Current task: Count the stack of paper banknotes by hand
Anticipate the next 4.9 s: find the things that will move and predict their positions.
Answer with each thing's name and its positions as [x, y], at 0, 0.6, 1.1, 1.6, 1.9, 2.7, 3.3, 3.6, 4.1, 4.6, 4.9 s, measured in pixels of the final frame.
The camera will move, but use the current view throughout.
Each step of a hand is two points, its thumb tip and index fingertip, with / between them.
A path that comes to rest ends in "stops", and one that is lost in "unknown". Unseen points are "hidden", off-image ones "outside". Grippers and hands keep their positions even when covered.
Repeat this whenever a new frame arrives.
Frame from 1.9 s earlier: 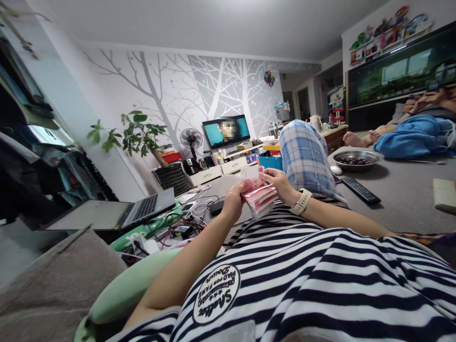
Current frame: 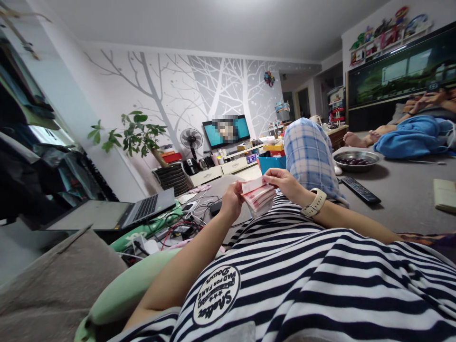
stack of paper banknotes: [258, 197] [257, 182] [265, 185] [260, 199] [258, 201] [261, 196] [262, 197] [260, 200] [262, 196] [264, 197] [264, 200]
left hand: [238, 181]/[248, 183] [246, 182]/[256, 180] [267, 200]/[267, 191] [255, 189]/[260, 171] [257, 195]/[257, 169] [262, 205]/[266, 189] [265, 193]/[262, 189] [260, 202]/[252, 188] [264, 208]/[262, 195] [261, 204]/[261, 192] [264, 211]/[264, 197]
right hand: [263, 176]/[266, 183] [262, 189]/[255, 177] [266, 179]/[264, 173] [256, 188]/[253, 184] [253, 201]/[251, 195] [274, 199]/[266, 199] [263, 194]/[259, 189] [269, 213]/[258, 188] [272, 212]/[260, 194] [271, 203]/[263, 197] [274, 213]/[266, 204]

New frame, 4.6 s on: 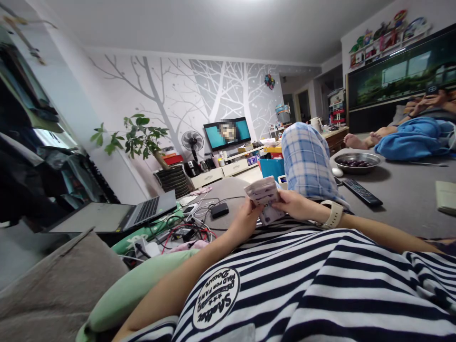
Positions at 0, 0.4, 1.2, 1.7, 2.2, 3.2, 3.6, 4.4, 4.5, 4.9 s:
stack of paper banknotes: [265, 199] [265, 202] [272, 187] [264, 193] [245, 196] [249, 190] [253, 190] [250, 195] [251, 195] [253, 198]
left hand: [263, 206]/[263, 195] [265, 213]/[265, 199] [269, 202]/[264, 199] [253, 199]/[255, 197] [240, 198]/[241, 190] [246, 191]/[249, 187] [245, 190]/[247, 192] [245, 190]/[252, 190] [246, 190]/[252, 191] [244, 189]/[249, 187]
right hand: [272, 205]/[264, 199] [275, 216]/[267, 206] [272, 210]/[266, 198] [270, 194]/[266, 174] [253, 196]/[251, 197] [256, 194]/[254, 198] [261, 190]/[260, 192] [260, 191]/[264, 199] [260, 189]/[267, 200] [261, 190]/[267, 201]

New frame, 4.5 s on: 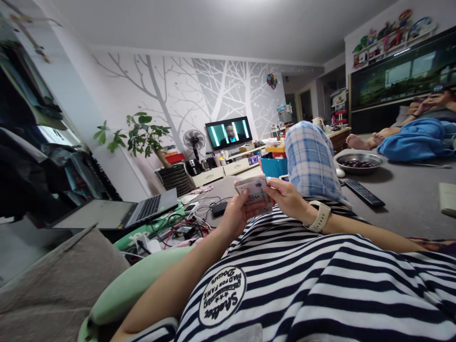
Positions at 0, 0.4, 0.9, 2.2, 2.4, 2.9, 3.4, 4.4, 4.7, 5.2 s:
stack of paper banknotes: [253, 193] [255, 196] [257, 198] [259, 196] [262, 197] [249, 184] [254, 193] [256, 192] stops
left hand: [248, 188]/[255, 189] [246, 187]/[252, 185] [246, 185]/[259, 191] [249, 191]/[266, 196] [252, 192]/[267, 197] [242, 184]/[251, 185] [248, 191]/[255, 189] [254, 193]/[258, 190] stops
right hand: [263, 187]/[269, 198] [263, 188]/[270, 199] [265, 195]/[269, 200] [270, 203]/[263, 197] [273, 206]/[263, 198] [255, 185]/[257, 178] [262, 203]/[254, 179] [262, 195]/[273, 197] [262, 189]/[271, 193] [263, 189]/[271, 194]

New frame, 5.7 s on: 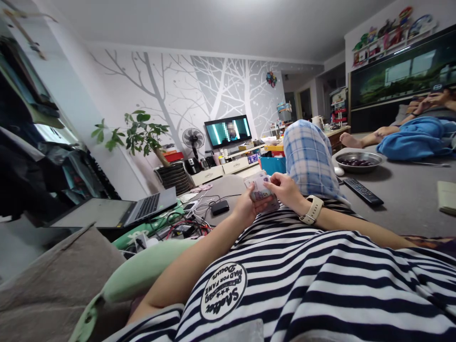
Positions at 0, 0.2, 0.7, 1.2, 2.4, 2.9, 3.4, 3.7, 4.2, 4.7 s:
right hand: [264, 182]/[272, 187] [263, 183]/[271, 189] [262, 186]/[270, 190] [262, 185]/[270, 190] [258, 204]/[258, 175] [263, 188]/[266, 185] [262, 187]/[269, 192] [263, 186]/[269, 192] [263, 187]/[269, 189] [264, 184]/[269, 188]

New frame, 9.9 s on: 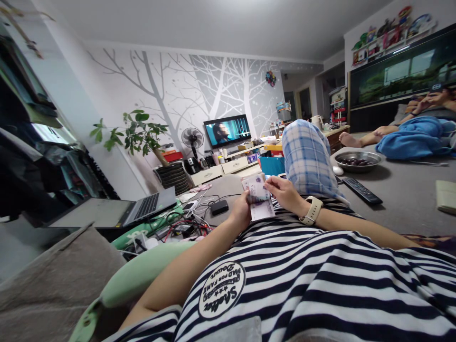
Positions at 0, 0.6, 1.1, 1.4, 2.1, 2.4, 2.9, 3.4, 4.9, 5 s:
stack of paper banknotes: [259, 196] [255, 193] [248, 186] [253, 188] [258, 189] [259, 187] [255, 187] [257, 193] stops
left hand: [251, 188]/[260, 184] [249, 186]/[258, 183] [240, 181]/[249, 178] [246, 183]/[253, 181] [253, 181]/[256, 183] [251, 180]/[260, 178] [248, 183]/[256, 183] unknown
right hand: [264, 184]/[266, 190] [264, 183]/[264, 194] [267, 180]/[269, 189] [265, 181]/[264, 180] [264, 185]/[271, 188] [264, 184]/[268, 187] [262, 185]/[264, 176] [262, 184]/[270, 190] [263, 187]/[264, 189] [263, 186]/[264, 189]

